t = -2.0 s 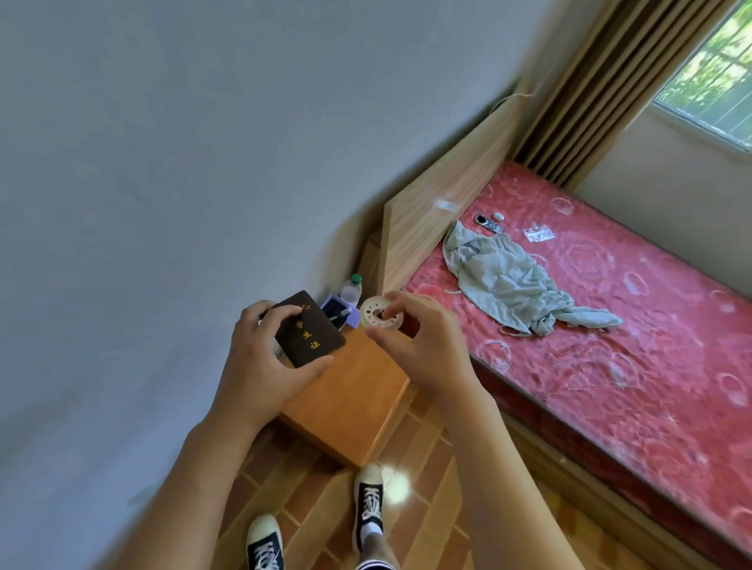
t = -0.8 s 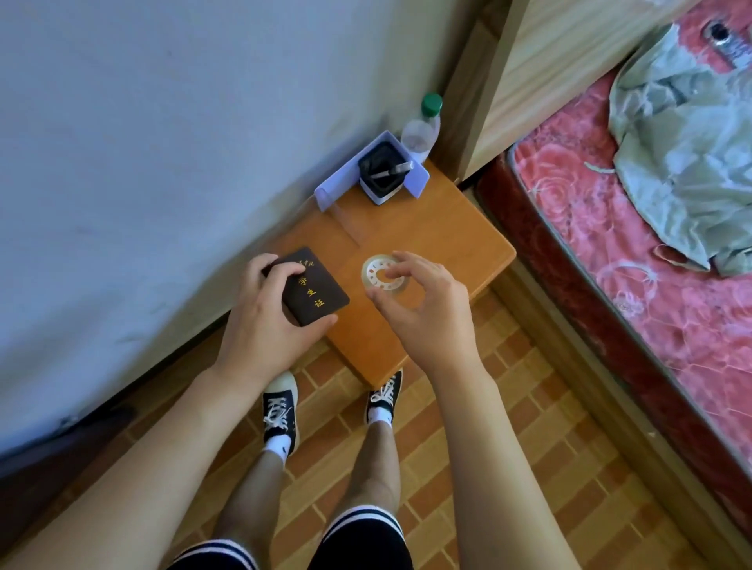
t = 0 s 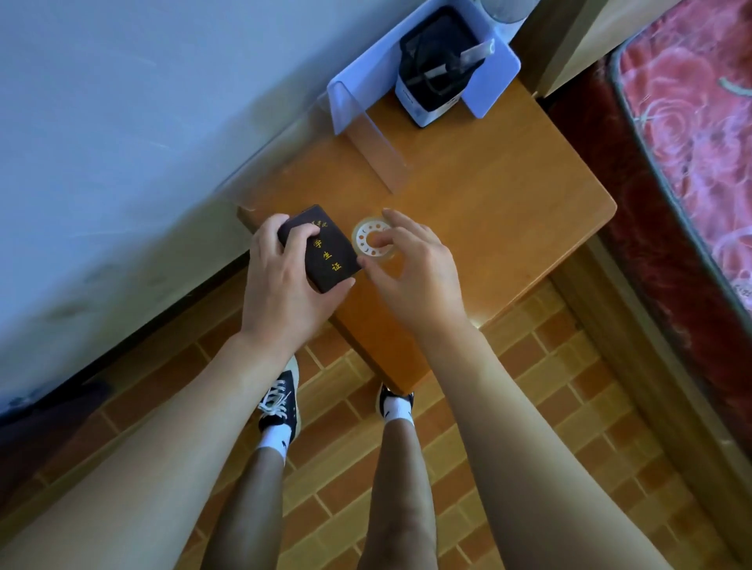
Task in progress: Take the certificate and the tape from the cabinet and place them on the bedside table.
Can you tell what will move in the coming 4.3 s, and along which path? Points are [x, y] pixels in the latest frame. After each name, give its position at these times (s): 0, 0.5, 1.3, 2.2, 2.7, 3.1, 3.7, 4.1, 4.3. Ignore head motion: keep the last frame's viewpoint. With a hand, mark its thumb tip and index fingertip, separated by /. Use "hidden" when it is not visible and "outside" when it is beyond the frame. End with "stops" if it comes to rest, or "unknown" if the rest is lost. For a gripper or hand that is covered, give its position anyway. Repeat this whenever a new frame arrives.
dark certificate booklet with gold lettering: [321, 248] [317, 241] [316, 233] [310, 202] [311, 202] [310, 201] [311, 201] [312, 203] [309, 207]
small tape roll with white core: [374, 239] [367, 221] [365, 211] [341, 163] stops
left hand: [350, 282]/[315, 232] [347, 271]/[311, 227] [329, 302]/[326, 258] [328, 274]/[326, 228] [320, 272]/[323, 227] [322, 273]/[324, 226] [325, 270]/[324, 224] [324, 267]/[321, 224] [323, 262]/[318, 217]
right hand: [367, 259]/[376, 250] [363, 241]/[370, 234] [378, 265]/[368, 238] [354, 226]/[344, 189] [353, 225]/[341, 183] [359, 248]/[344, 201] [361, 256]/[345, 205] [365, 259]/[350, 207] [363, 249]/[352, 201]

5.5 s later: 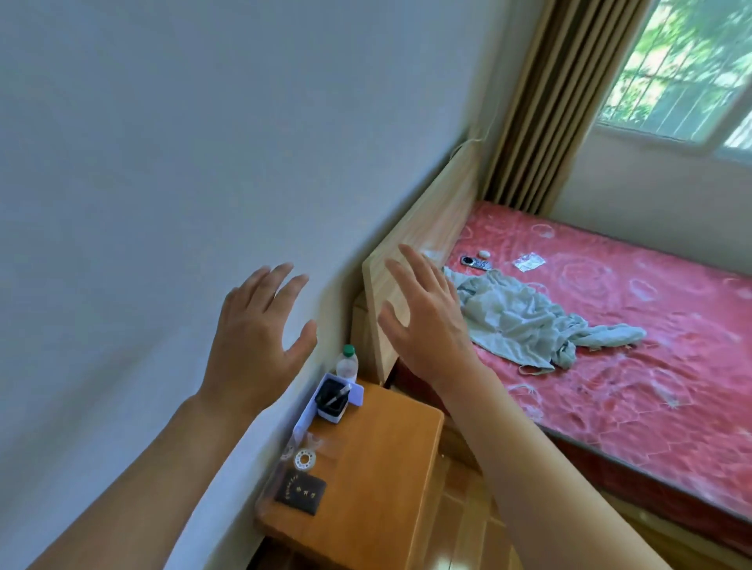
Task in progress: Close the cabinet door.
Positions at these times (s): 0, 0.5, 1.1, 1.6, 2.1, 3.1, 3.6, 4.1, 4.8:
left hand: [308, 318]/[301, 279] [492, 87]/[474, 4] unknown
right hand: [386, 303]/[390, 263] [673, 96]/outside unknown

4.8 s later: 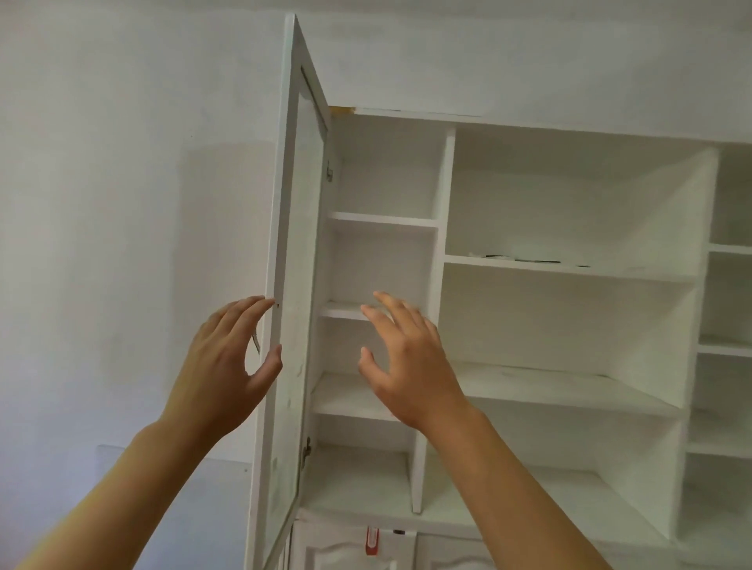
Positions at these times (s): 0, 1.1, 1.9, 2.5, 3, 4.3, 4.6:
white glass-paneled cabinet door: [291, 311] [294, 285] [364, 284] [375, 288] [381, 294] stops
left hand: [279, 347]/[271, 304] [284, 340]/[284, 298] [399, 340]/[395, 306] [426, 332]/[420, 306] [431, 328]/[422, 305] stops
right hand: [364, 347]/[364, 308] [293, 319]/[300, 280] [406, 323]/[414, 289] [432, 325]/[434, 298] [437, 324]/[438, 298] [436, 321]/[436, 297] [445, 327]/[448, 302]

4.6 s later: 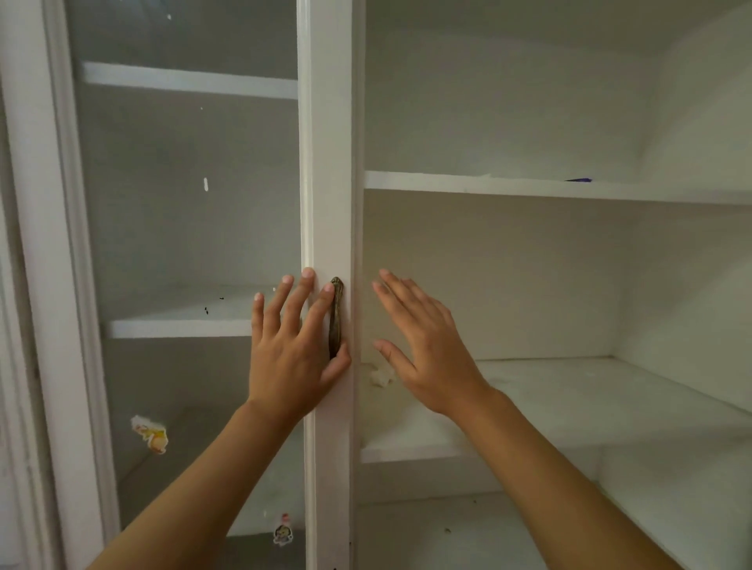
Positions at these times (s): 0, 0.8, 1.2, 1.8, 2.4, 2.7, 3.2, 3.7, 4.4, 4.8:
white glass-paneled cabinet door: [197, 282] [154, 276] [154, 276] hidden hidden hidden hidden hidden hidden hidden
left hand: [344, 335]/[323, 286] [414, 384]/[411, 320] [533, 440]/[509, 364] outside outside outside outside outside outside outside
right hand: [377, 338]/[379, 280] [535, 401]/[538, 330] outside unknown

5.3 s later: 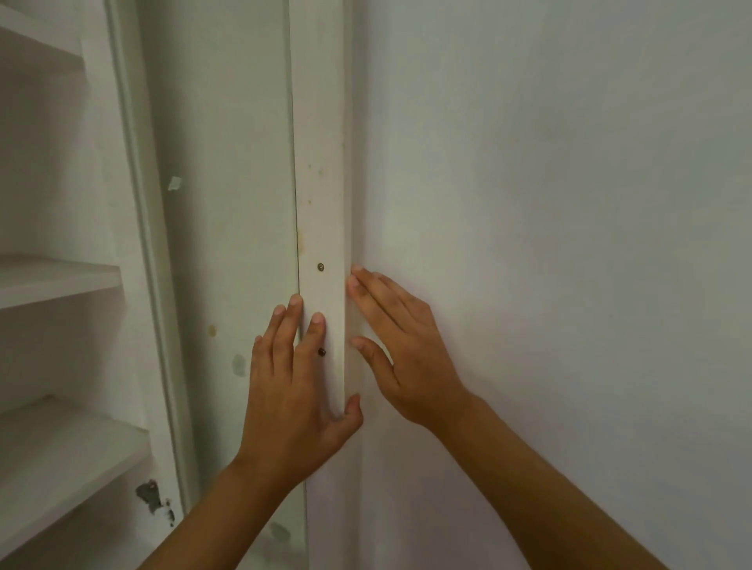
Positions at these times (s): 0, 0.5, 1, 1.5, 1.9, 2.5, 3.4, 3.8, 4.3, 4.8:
white glass-paneled cabinet door: [235, 282] [183, 289] [86, 287] outside outside outside outside outside outside outside
left hand: [365, 393]/[316, 315] [279, 485]/[215, 349] [84, 569]/[20, 390] outside outside outside outside outside outside outside
right hand: [357, 331]/[358, 278] [251, 351]/[259, 274] [88, 378]/[42, 295] outside outside outside outside outside outside outside

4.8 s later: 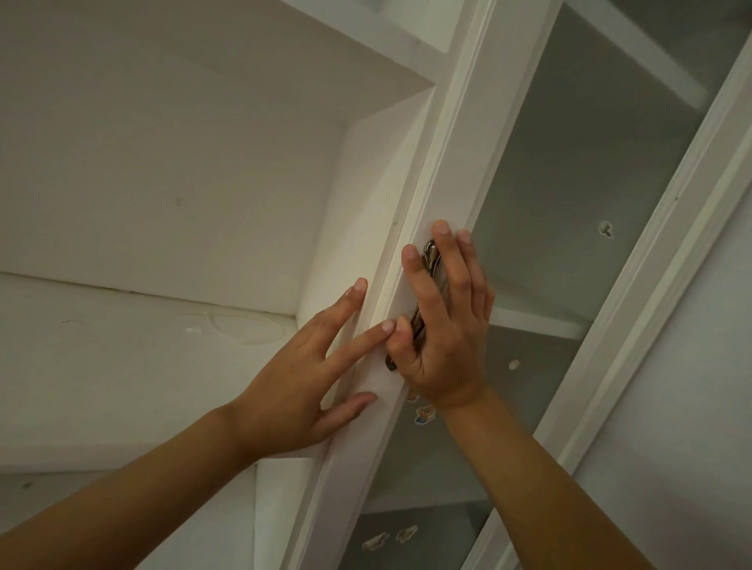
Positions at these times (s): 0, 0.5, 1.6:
white glass-paneled cabinet door: [531, 280] [531, 277] [504, 338]
left hand: [379, 389]/[386, 314] [378, 391]/[384, 314] [275, 429]/[305, 359]
right hand: [400, 303]/[413, 242] [402, 302]/[417, 243] [388, 398]/[408, 327]

